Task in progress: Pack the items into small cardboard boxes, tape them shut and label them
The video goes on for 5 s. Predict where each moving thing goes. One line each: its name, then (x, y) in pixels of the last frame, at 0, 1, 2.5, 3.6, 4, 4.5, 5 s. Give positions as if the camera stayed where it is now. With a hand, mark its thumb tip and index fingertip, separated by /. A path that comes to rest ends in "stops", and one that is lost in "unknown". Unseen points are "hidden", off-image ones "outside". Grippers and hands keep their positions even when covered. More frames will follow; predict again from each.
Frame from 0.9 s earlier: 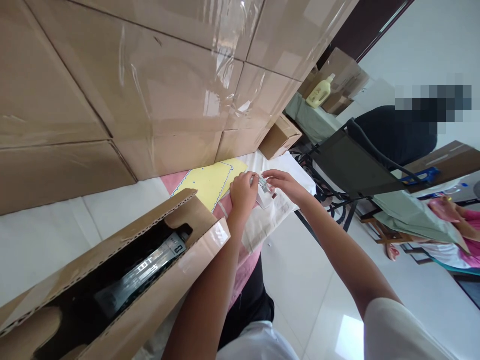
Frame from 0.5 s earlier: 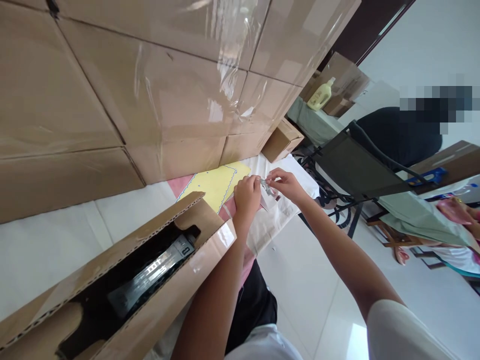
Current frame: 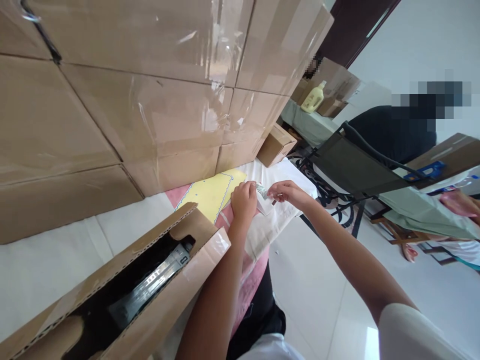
small white tape dispenser: (263, 195) (263, 194) (272, 203) (261, 188) stops
left hand: (252, 183)/(257, 184) (265, 196)/(259, 181) (268, 193)/(271, 192) (267, 192)/(270, 194) (270, 197)/(274, 198) stops
right hand: (271, 190)/(271, 194) (271, 194)/(271, 185) (275, 192)/(277, 197) (262, 197)/(258, 191) (264, 196)/(259, 198) (263, 197)/(259, 199) (269, 198)/(265, 188)

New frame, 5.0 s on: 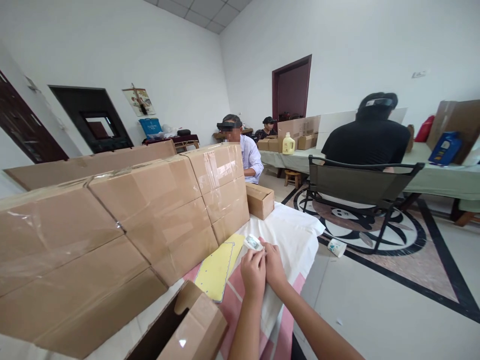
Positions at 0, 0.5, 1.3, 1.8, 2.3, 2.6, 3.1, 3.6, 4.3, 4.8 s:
small white tape dispenser: (254, 244) (256, 244) (259, 243) (258, 243) (260, 243) (260, 242) (261, 246) stops
left hand: (261, 253)/(265, 252) (262, 252)/(267, 250) (263, 251)/(268, 251) (264, 250)/(269, 249) (265, 253)/(270, 252) (268, 252)/(268, 249) (266, 253)/(257, 239) stops
right hand: (263, 252)/(258, 243) (264, 252)/(260, 241) (266, 252)/(262, 245) (278, 252)/(277, 245) (266, 254)/(274, 263) (269, 252)/(276, 260) (274, 247)/(280, 257) (275, 252)/(279, 261) (277, 259)/(280, 264) (273, 253)/(274, 257)

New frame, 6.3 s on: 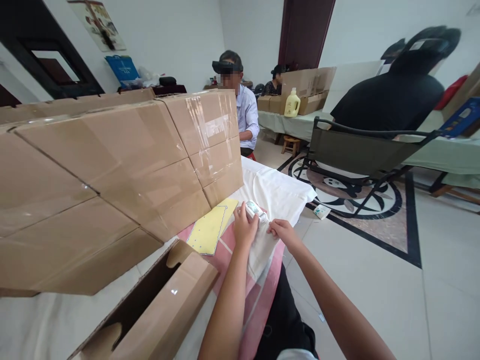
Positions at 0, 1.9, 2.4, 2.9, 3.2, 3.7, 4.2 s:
small brown cardboard box: (157, 305) (157, 305) (157, 305) (157, 305) (136, 323) (166, 304) (165, 316)
strip of clear tape: hidden (241, 206) (114, 262) (189, 258) (175, 273) (160, 283) (171, 281)
right hand: (268, 222)/(271, 233) (247, 218)/(251, 232) (68, 265)/(101, 287) (155, 285)/(179, 299) (155, 280)/(177, 297) (138, 289)/(158, 302) (156, 289)/(171, 300)

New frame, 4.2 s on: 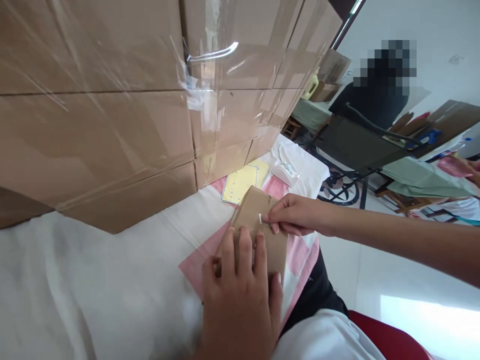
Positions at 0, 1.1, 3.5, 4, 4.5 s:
small brown cardboard box: (253, 250) (254, 253) hidden (251, 239) (251, 239)
yellow label sheet: (259, 171) (259, 171) (270, 172) (294, 158) (297, 137)
strip of clear tape: (259, 219) (262, 222) (290, 225) stops
small blue-edged label sticker: hidden hidden (273, 162) (297, 147) (297, 141)
left hand: (274, 268)/(261, 234) (263, 266)/(258, 236) unknown
right hand: (259, 222)/(278, 233) (280, 235)/(275, 234) (279, 158)/(273, 157) (307, 138)/(299, 138) (313, 141)/(307, 138)

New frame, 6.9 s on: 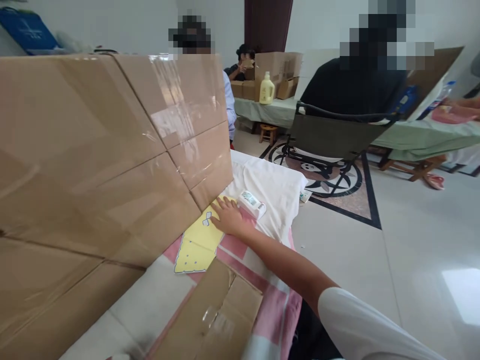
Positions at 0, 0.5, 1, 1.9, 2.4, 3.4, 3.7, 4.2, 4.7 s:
small brown cardboard box: (214, 320) (214, 320) (214, 320) (214, 320) (214, 320) (201, 335) (202, 334) (201, 331) (199, 335)
small blue-edged label sticker: hidden hidden outside (286, 345) (280, 350) (254, 292) (252, 291) (248, 296) (239, 298)
right hand: (210, 218)/(212, 205) (231, 207)/(228, 207) outside (277, 306)/outside (303, 344)/(281, 356) (259, 288)/(248, 282) (258, 283)/(242, 278) (252, 294)/(239, 283) (244, 300)/(252, 283)

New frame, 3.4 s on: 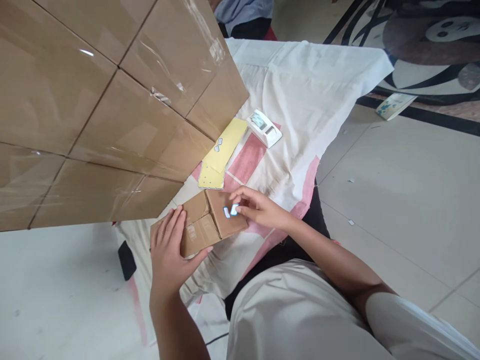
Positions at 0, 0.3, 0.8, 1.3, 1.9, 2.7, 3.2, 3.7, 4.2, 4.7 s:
small brown cardboard box: (201, 222) (202, 222) (201, 220) (200, 221) (197, 222) (192, 220) (175, 232) (229, 185) (342, 18) (307, 29)
right hand: (233, 207)/(229, 201) (229, 204)/(218, 198) (226, 210)/(220, 200) (227, 212)/(238, 203) (192, 178)/(190, 199) (190, 181)/(194, 202) (192, 197)/(201, 204) (363, 83)/(290, 137) outside outside/(361, 0)

